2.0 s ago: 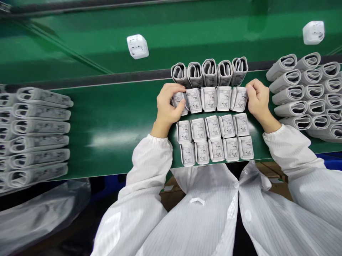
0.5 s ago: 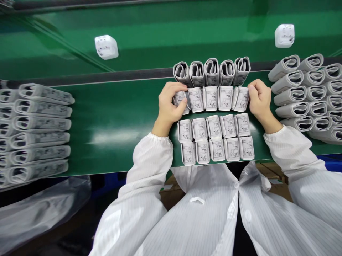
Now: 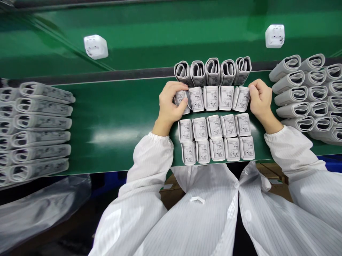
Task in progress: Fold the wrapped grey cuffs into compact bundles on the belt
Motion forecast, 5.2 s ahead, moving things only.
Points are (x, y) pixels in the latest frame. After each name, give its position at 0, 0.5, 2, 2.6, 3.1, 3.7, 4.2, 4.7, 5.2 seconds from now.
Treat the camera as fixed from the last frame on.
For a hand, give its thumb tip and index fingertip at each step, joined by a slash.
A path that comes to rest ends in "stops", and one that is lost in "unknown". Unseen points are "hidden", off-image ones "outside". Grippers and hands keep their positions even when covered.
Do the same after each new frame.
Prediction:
row of five folded grey cuffs: (212, 98) (212, 98) (212, 98) (212, 98) (212, 98) (212, 99) (210, 87) stops
row of five folded grey cuffs: (214, 127) (214, 127) (214, 127) (214, 127) (214, 127) (214, 127) (214, 127) (214, 127) (216, 113)
left hand: (189, 99)/(188, 92) (189, 99)/(189, 92) (188, 99)/(188, 91) (186, 99)/(185, 89) (183, 98)/(184, 89) (184, 97)/(178, 86) (174, 103)/(174, 105) (191, 114)/(176, 120) (185, 120)/(186, 116)
right hand: (250, 83)/(248, 93) (251, 83)/(249, 94) (250, 83)/(249, 94) (250, 83)/(249, 94) (249, 83)/(248, 93) (239, 87)/(246, 92) (251, 98)/(255, 97) (243, 109)/(252, 113) (254, 98)/(260, 105)

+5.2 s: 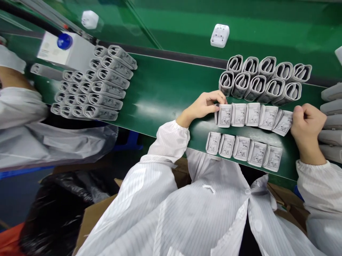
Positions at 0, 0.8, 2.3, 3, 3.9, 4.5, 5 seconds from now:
left hand: (223, 112)/(221, 108) (222, 101)/(221, 102) (223, 98)/(217, 102) (223, 99)/(216, 102) stops
right hand: (294, 111)/(301, 121) (292, 113)/(299, 123) (291, 112)/(299, 124) (289, 111)/(297, 123) (285, 106)/(297, 122) (286, 107)/(296, 122) (289, 110)/(297, 123)

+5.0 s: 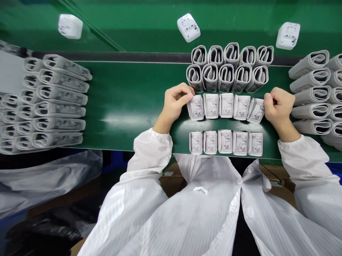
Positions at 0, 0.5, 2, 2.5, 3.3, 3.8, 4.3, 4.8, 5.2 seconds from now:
left hand: (193, 96)/(188, 100) (192, 95)/(188, 100) (181, 86)/(174, 95) (185, 88)/(178, 96) (188, 90)/(182, 97) (188, 90)/(183, 97) (187, 90)/(181, 97) (181, 85)/(177, 95) (177, 81)/(175, 94)
right hand: (261, 95)/(272, 106) (266, 96)/(272, 106) (270, 94)/(273, 105) (267, 93)/(271, 105) (257, 91)/(268, 105) (261, 92)/(269, 105) (259, 91)/(268, 105) (265, 89)/(273, 104) (267, 86)/(277, 103)

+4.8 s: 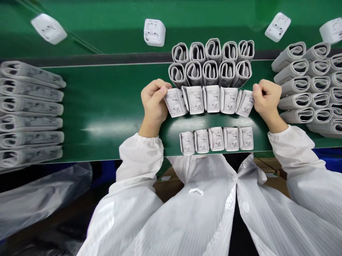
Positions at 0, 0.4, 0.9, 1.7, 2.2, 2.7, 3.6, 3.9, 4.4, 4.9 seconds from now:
row of five folded grey cuffs: (216, 139) (216, 139) (216, 139) (216, 139) (216, 139) (214, 131) (217, 120) (218, 118) (214, 119) (213, 119)
left hand: (164, 84)/(162, 96) (160, 81)/(160, 94) (159, 79)/(157, 93) (164, 81)/(163, 95) (178, 125)/(178, 122) (186, 136)/(180, 131) (180, 133)/(174, 128) (181, 127)/(176, 124) (181, 123)/(170, 121) (180, 126)/(168, 121)
right hand: (251, 82)/(261, 97) (252, 79)/(264, 95) (250, 77)/(261, 94) (256, 81)/(265, 97) (247, 118)/(259, 116) (247, 126)/(254, 124) (250, 102)/(260, 108) (252, 102)/(261, 108) (250, 104)/(262, 110) (249, 105)/(261, 111)

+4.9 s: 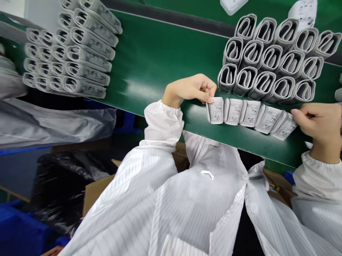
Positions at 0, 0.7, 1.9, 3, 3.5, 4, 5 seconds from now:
left hand: (217, 108)/(204, 100) (216, 109)/(203, 100) (213, 103)/(200, 99) (211, 102)/(199, 98) (210, 102)/(198, 98) (213, 103)/(199, 98) (208, 104)/(198, 99)
right hand: (293, 113)/(304, 123) (291, 113)/(303, 124) (287, 108)/(308, 123) (288, 109)/(307, 123) (288, 109)/(309, 123) stops

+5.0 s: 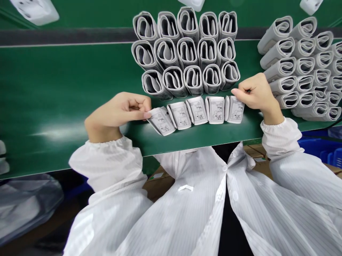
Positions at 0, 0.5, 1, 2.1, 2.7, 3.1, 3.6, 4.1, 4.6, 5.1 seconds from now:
row of five folded grey cuffs: (187, 53) (187, 53) (187, 53) (187, 53) (187, 53) (187, 53) (187, 53) (170, 74) (134, 1) outside
row of five folded grey cuffs: (193, 80) (193, 80) (193, 80) (193, 80) (193, 80) (193, 80) (193, 80) (179, 95) (152, 48) outside
row of five folded grey cuffs: (197, 111) (197, 111) (198, 110) (199, 110) (199, 108) (198, 107) (198, 112) (190, 116) (167, 81) (134, 2)
row of five folded grey cuffs: (188, 22) (188, 22) (188, 22) (188, 22) (188, 22) (188, 22) (188, 22) (163, 46) outside outside
left hand: (154, 117)/(141, 117) (154, 116)/(140, 116) (156, 116)/(142, 116) (152, 116)/(142, 115) (157, 114)/(147, 114) (149, 114)/(142, 111) (209, 143)/(210, 138) (167, 123)/(142, 97) (138, 64)/(90, 19) (107, 12)/(94, 0)
right hand: (228, 92)/(251, 95) (228, 92)/(250, 94) (227, 92)/(250, 94) (230, 90)/(251, 97) (233, 91)/(251, 97) (228, 92)/(250, 97) (200, 39)/(201, 14) (212, 79)/(211, 58) (180, 49)/outside (160, 26)/outside

